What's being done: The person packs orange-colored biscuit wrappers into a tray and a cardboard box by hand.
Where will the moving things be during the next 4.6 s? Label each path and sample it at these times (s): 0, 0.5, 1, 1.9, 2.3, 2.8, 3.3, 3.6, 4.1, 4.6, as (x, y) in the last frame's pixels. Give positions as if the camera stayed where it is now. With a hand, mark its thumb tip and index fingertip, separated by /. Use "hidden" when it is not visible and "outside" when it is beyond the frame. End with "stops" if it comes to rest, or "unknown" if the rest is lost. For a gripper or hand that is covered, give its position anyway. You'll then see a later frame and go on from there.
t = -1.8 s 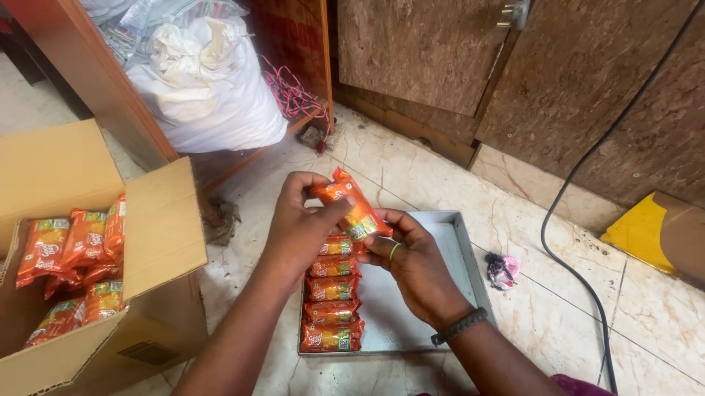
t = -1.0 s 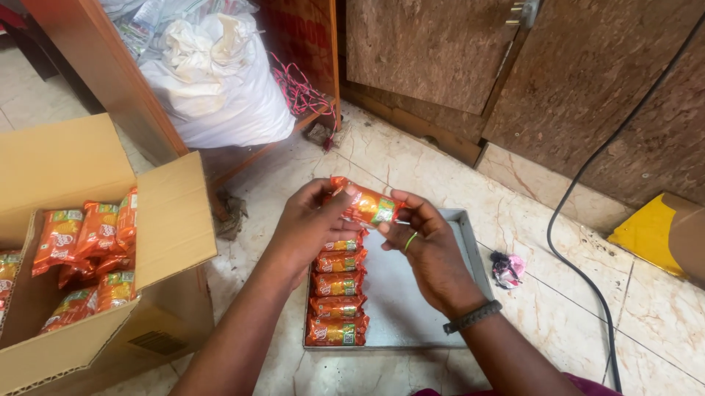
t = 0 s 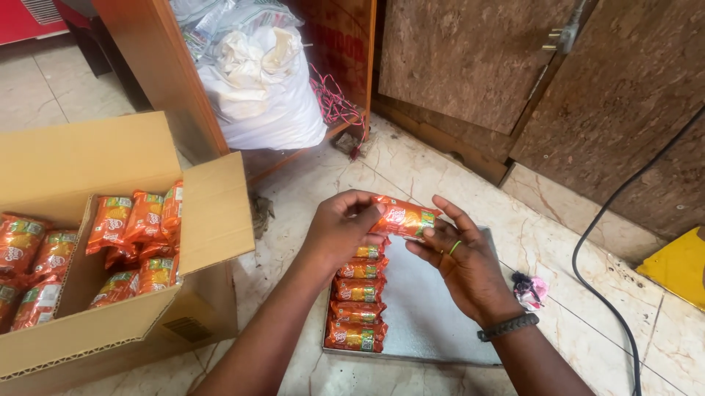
orange biscuit packet: (404, 219) (402, 220) (410, 224) (409, 224) (405, 224) (398, 216) (396, 218) (394, 219) (389, 211) (398, 212)
left hand: (381, 206)/(384, 206) (379, 207)/(381, 196) (388, 221)/(392, 207) (378, 210)/(377, 219) (375, 212)/(365, 225) (370, 206)/(359, 217) (367, 199)/(371, 221) (367, 201)/(367, 221) (358, 200)/(354, 218) (364, 203)/(363, 202)
right hand: (431, 231)/(431, 198) (429, 231)/(424, 207) (434, 225)/(417, 217) (433, 224)/(415, 220) (429, 225)/(415, 220) (426, 228)/(423, 211) (430, 225)/(423, 214) (430, 224)/(424, 213) (430, 229)/(421, 222) (428, 238)/(428, 219)

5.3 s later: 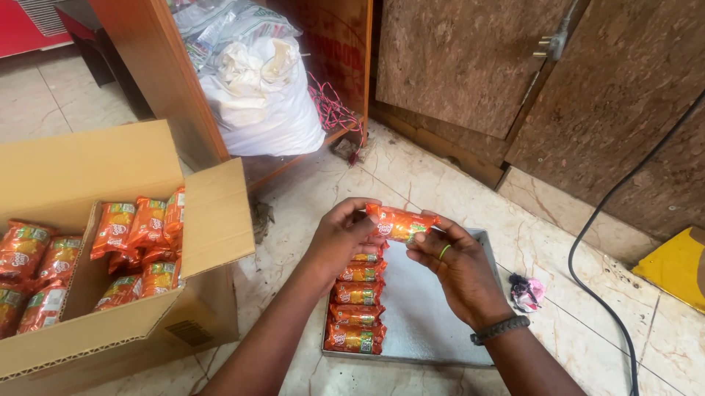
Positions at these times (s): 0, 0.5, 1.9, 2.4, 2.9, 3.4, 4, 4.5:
orange biscuit packet: (400, 224) (396, 227) (393, 242) (392, 239) (393, 239) (400, 234) (414, 231) (417, 255)
left hand: (375, 215)/(379, 208) (371, 212)/(376, 213) (400, 252)/(393, 236) (388, 226)/(388, 223) (386, 228)/(389, 224) (378, 231)/(378, 211) (386, 227)/(387, 219) (396, 249)/(395, 238)
right hand: (427, 237)/(422, 216) (435, 226)/(420, 217) (419, 236)/(416, 230) (417, 236)/(410, 227) (424, 235)/(413, 226) (428, 238)/(419, 222) (440, 236)/(439, 226) (434, 253)/(435, 250)

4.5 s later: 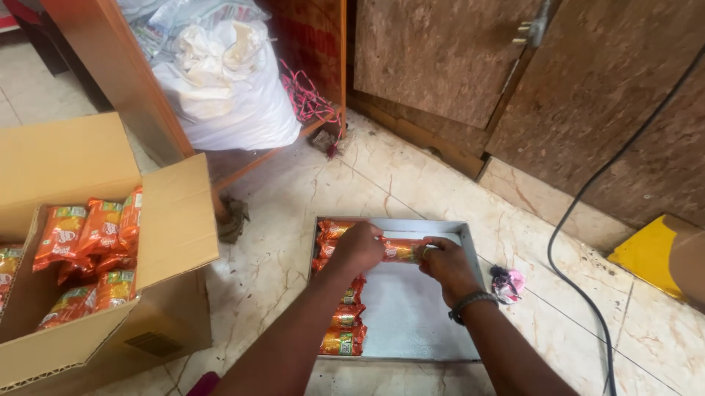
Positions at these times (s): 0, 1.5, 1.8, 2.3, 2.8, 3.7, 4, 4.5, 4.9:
orange biscuit packet: (401, 251) (393, 231) (397, 230) (398, 230) (397, 229) (401, 233) (392, 240) stops
left hand: (378, 245)/(378, 233) (363, 227)/(359, 212) (359, 230)/(353, 211) (356, 231)/(350, 212) (356, 232)/(349, 211) (370, 237)/(356, 208) (372, 241)/(360, 213) (327, 183)/(322, 155) (116, 140)/(138, 109)
right hand: (419, 249)/(419, 245) (409, 231)/(410, 227) (411, 233)/(418, 225) (409, 233)/(416, 228) (409, 233)/(416, 229) (410, 237)/(425, 234) (415, 232)/(431, 234) (369, 193)/(363, 180) (216, 231)/(202, 216)

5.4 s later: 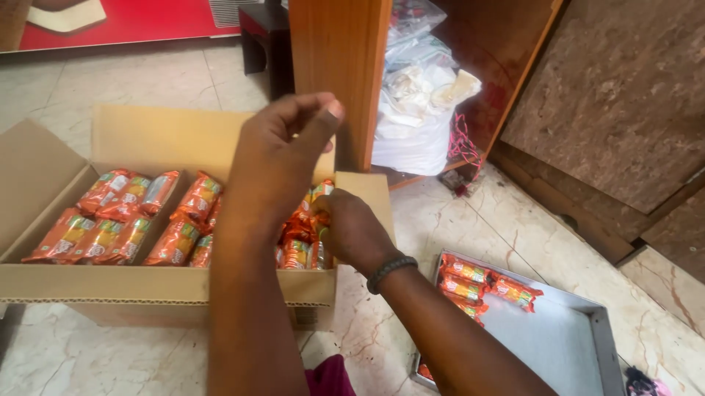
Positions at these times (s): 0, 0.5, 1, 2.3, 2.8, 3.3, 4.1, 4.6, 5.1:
orange biscuit packet: (323, 198) (327, 201) (330, 201) (330, 202) (325, 199) (331, 185) (340, 188) (336, 189) (336, 195)
left hand: (334, 108)/(336, 104) (316, 139)/(298, 135) (307, 175)/(301, 181) (287, 202)/(294, 189) (295, 200)/(299, 191) (302, 199)/(307, 189) (329, 207)/(315, 186) (301, 196)/(299, 182) (313, 197)/(308, 196)
right hand: (325, 229)/(316, 213) (329, 224)/(322, 216) (329, 214)/(328, 214) (332, 218)/(323, 211) (323, 198)/(320, 193) (345, 163)/(344, 164) (331, 178)/(339, 172) (343, 191)/(339, 172) (336, 179)/(336, 170)

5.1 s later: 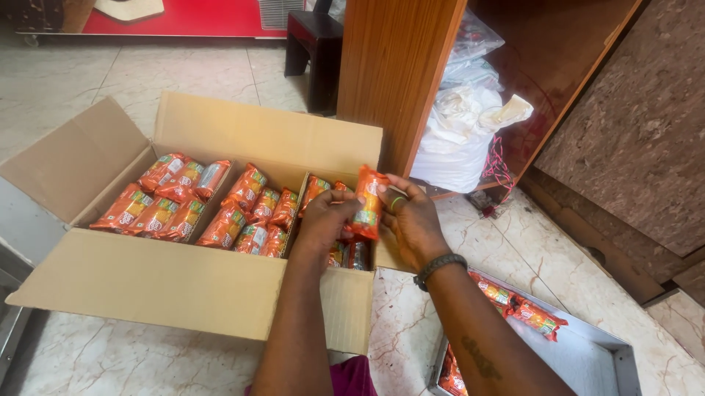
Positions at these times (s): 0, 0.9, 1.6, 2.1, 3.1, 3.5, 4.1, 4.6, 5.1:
orange biscuit packet: (368, 202) (367, 194) (418, 205) (502, 245) (578, 345) (588, 355) (585, 363) (576, 358) (568, 352)
left hand: (361, 200)/(353, 199) (345, 182)/(349, 172) (400, 191)/(398, 173) (484, 233)/(488, 215) (554, 342)/(564, 320) (563, 341)/(569, 329) (554, 353)/(564, 332) (552, 348)/(558, 329) (551, 346)/(553, 325)
right hand: (384, 186)/(382, 178) (389, 205)/(387, 180) (451, 214)/(440, 197) (540, 256)/(521, 238) (614, 363)/(595, 341) (622, 379)/(607, 355) (610, 377)/(603, 363) (592, 379)/(594, 358) (591, 374)/(587, 356)

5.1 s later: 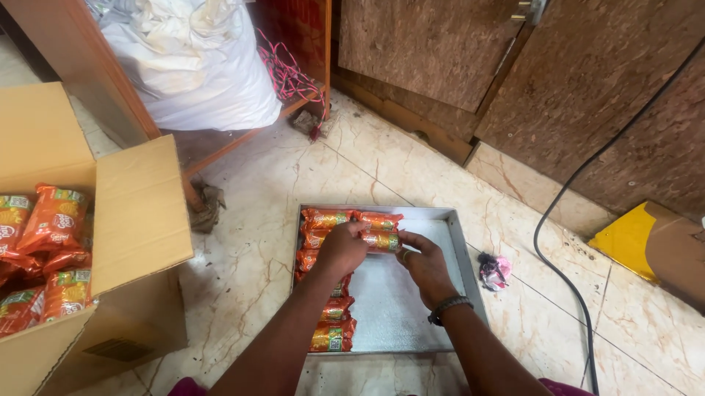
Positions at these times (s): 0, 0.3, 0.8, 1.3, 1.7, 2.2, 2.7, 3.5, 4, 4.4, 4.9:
left hand: (360, 245)/(363, 222) (368, 243)/(361, 222) (366, 246)/(363, 228) (354, 255)/(360, 242) (349, 265)/(360, 242) (348, 266)/(358, 239) (347, 266)/(358, 238) (348, 269)/(358, 239) (352, 268)/(362, 240) (353, 251)/(357, 225) (342, 252)/(346, 226)
right hand: (400, 252)/(397, 235) (398, 255)/(394, 235) (396, 256)/(392, 236) (387, 263)/(389, 230) (378, 252)/(390, 216) (378, 252)/(387, 215) (385, 250)/(392, 226) (376, 248)/(396, 220) (372, 248)/(387, 216) (379, 252)/(396, 225) (376, 267)/(376, 236)

